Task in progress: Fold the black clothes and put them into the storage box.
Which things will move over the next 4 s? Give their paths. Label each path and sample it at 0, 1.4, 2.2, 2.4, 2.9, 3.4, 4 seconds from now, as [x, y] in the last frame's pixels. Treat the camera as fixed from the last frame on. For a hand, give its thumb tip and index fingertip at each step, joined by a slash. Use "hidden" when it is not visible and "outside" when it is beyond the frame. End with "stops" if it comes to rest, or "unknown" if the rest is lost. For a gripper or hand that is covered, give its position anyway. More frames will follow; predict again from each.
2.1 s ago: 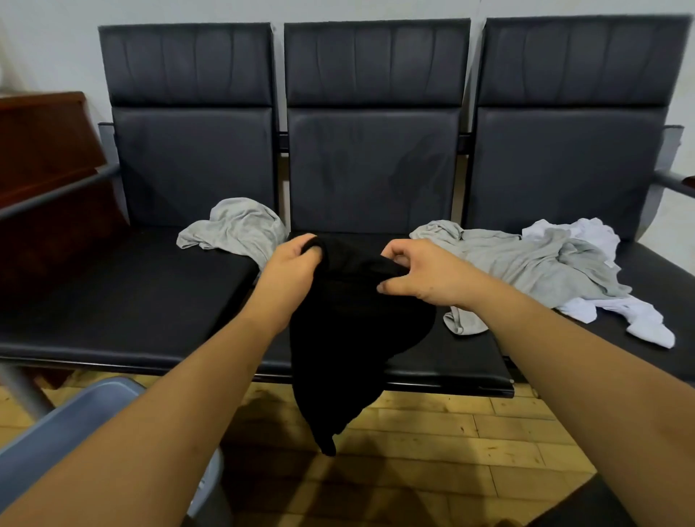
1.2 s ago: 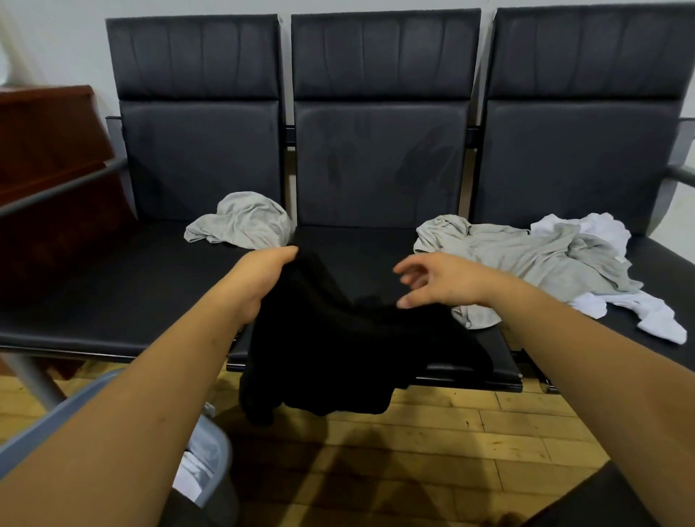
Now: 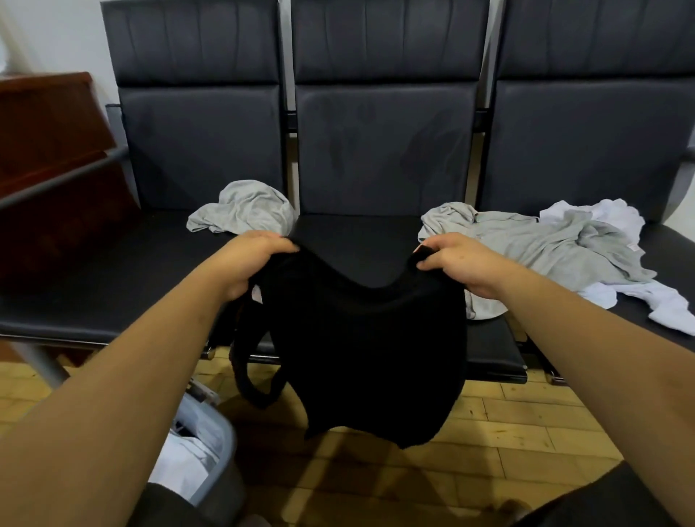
black tank top: [367, 348] [350, 351] [342, 350] [344, 348] [358, 279] [381, 293] [367, 221]
left hand: [298, 252]/[305, 254] [290, 312]/[276, 316] [251, 283]/[257, 288] [247, 280]/[253, 283] [235, 170]/[245, 173] [224, 158]/[235, 151] [250, 82]/[257, 71]
right hand: [423, 270]/[412, 268] [397, 325]/[402, 306] [436, 311]/[431, 303] [429, 300]/[424, 298] [466, 165]/[462, 165] [507, 151]/[498, 153] [484, 80]/[476, 67]

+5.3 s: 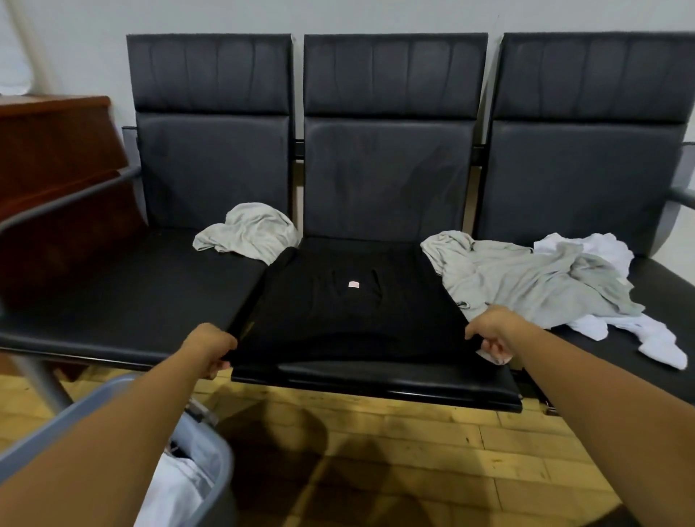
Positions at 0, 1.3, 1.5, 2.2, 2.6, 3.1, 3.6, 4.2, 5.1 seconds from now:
black tank top: [356, 310] [368, 336] [368, 336] [366, 348] [360, 328] [357, 306] [356, 329] stops
left hand: [230, 349]/[223, 350] [309, 303]/[296, 297] [306, 280]/[300, 273] [310, 270]/[300, 268] [289, 243]/[276, 244] [286, 227]/[275, 231] [257, 323]/[263, 316] [263, 331]/[261, 334] [274, 328]/[262, 332]
right hand: [472, 344]/[478, 338] [413, 287]/[428, 288] [411, 270]/[418, 264] [392, 273]/[407, 268] [415, 264]/[417, 256] [432, 235]/[424, 237] [460, 318]/[446, 307] [461, 355]/[451, 329] [373, 341]/[382, 319]

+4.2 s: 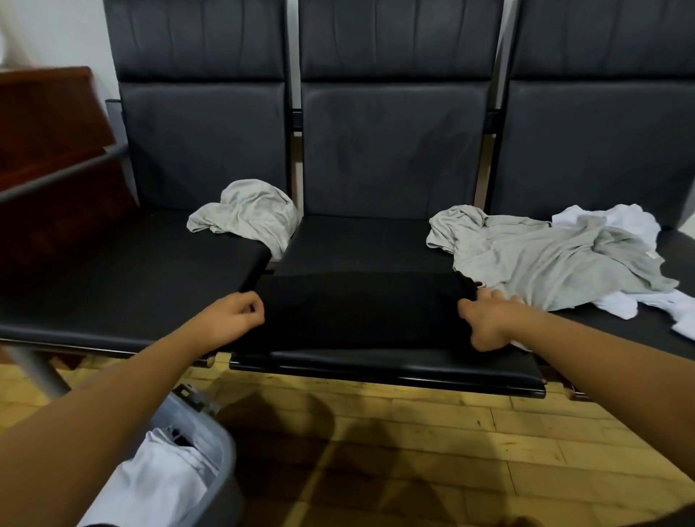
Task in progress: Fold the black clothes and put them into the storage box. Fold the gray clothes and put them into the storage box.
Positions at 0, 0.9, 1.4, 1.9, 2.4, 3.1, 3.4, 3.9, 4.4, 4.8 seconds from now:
black tank top: [364, 312] [367, 314] [350, 312] [342, 322] [370, 319] [360, 317] [300, 287] [73, 390] [115, 492] [122, 496]
left hand: [262, 315]/[261, 318] [275, 312]/[262, 316] [260, 296]/[260, 296] [348, 271]/[349, 257] [329, 275]/[334, 280] [333, 299]/[338, 302] [254, 286]/[269, 281] [25, 412]/[52, 397] outside/[84, 509] [56, 502]/[44, 523]
right hand: [478, 338]/[467, 310] [382, 324]/[391, 300] [355, 327]/[361, 302] [373, 273]/[354, 293] [402, 293]/[403, 294] [392, 292]/[401, 295] [340, 248]/[361, 242] [125, 329]/[142, 317] [145, 436]/[160, 410] [149, 440]/[162, 427]

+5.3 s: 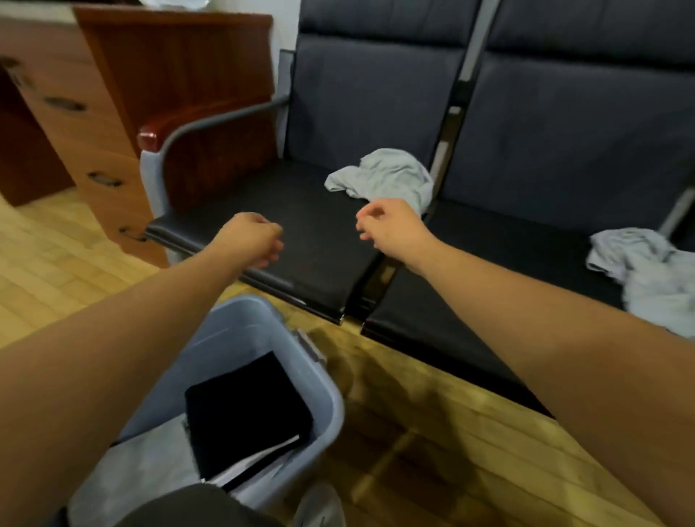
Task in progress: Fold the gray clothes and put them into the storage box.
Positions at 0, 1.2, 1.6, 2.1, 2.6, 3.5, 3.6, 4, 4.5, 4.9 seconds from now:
gray tank top: [665, 288] outside outside outside outside outside outside [694, 363] [670, 362] [667, 356]
left hand: [277, 228]/[280, 232] outside outside outside outside outside [694, 268]/outside [679, 327]/[646, 315] [632, 255]/[592, 258] [614, 240]/[595, 243]
right hand: [360, 220]/[356, 224] outside outside outside outside outside outside [672, 299]/[664, 299] outside/[660, 262] outside/[663, 269]

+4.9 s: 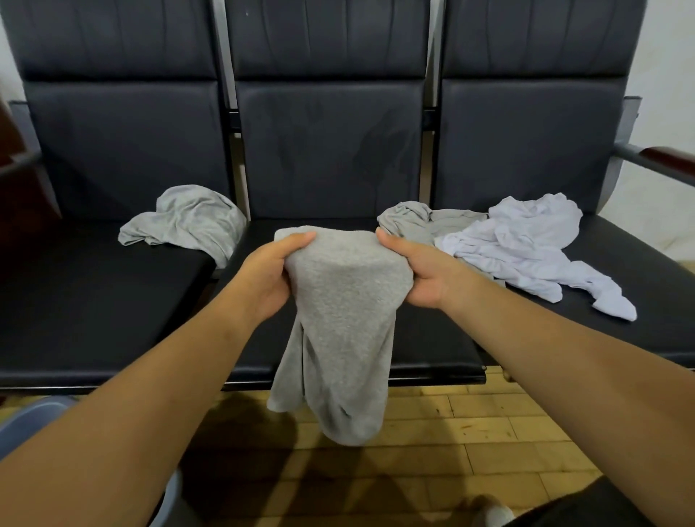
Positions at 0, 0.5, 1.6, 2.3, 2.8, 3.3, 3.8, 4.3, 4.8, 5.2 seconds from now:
gray tank top: [342, 321] [338, 319] [323, 331] [304, 282] [341, 336] [348, 364] [350, 351] [334, 340] [331, 303] [331, 296]
left hand: [317, 235]/[319, 238] [307, 239]/[320, 242] [243, 230]/[241, 230] [167, 119]/[175, 129] [273, 172]/[273, 183] [322, 260]/[329, 258] [252, 275]/[255, 266] [201, 230]/[204, 240] [159, 144]/[169, 150] [185, 166]/[183, 164]
right hand: [372, 236]/[359, 245] [400, 223]/[384, 220] [402, 262]/[400, 259] [454, 127]/[442, 141] [385, 176]/[372, 174] [351, 311]/[346, 298] [414, 247]/[404, 249] [454, 214]/[447, 218] [468, 154]/[459, 155] [453, 166]/[455, 160]

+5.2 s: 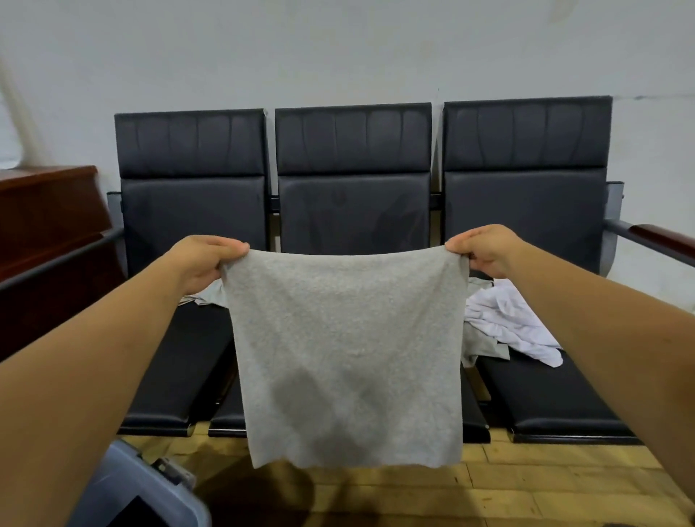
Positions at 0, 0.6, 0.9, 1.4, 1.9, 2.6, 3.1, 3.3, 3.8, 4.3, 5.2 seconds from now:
gray tank top: [350, 353] [330, 230] [329, 226] [332, 348] [344, 383] [344, 383] [350, 393] [350, 390] [338, 332] [345, 347] [349, 356]
left hand: [247, 252]/[244, 250] [232, 156]/[233, 156] [225, 204]/[228, 202] [232, 379]/[235, 377] [284, 383]/[276, 362] [283, 337]/[272, 328] [283, 318]/[266, 321] [277, 306]/[274, 310] [265, 259]/[262, 258] [259, 303]/[262, 306] [246, 389]/[242, 394]
right hand: [446, 251]/[448, 246] [434, 148]/[433, 147] [438, 186]/[438, 185] [431, 347]/[434, 346] [391, 349]/[401, 343] [391, 323]/[401, 320] [408, 309]/[422, 294] [403, 311]/[413, 308] [411, 261]/[408, 259] [432, 299]/[428, 298] [451, 350]/[458, 347]

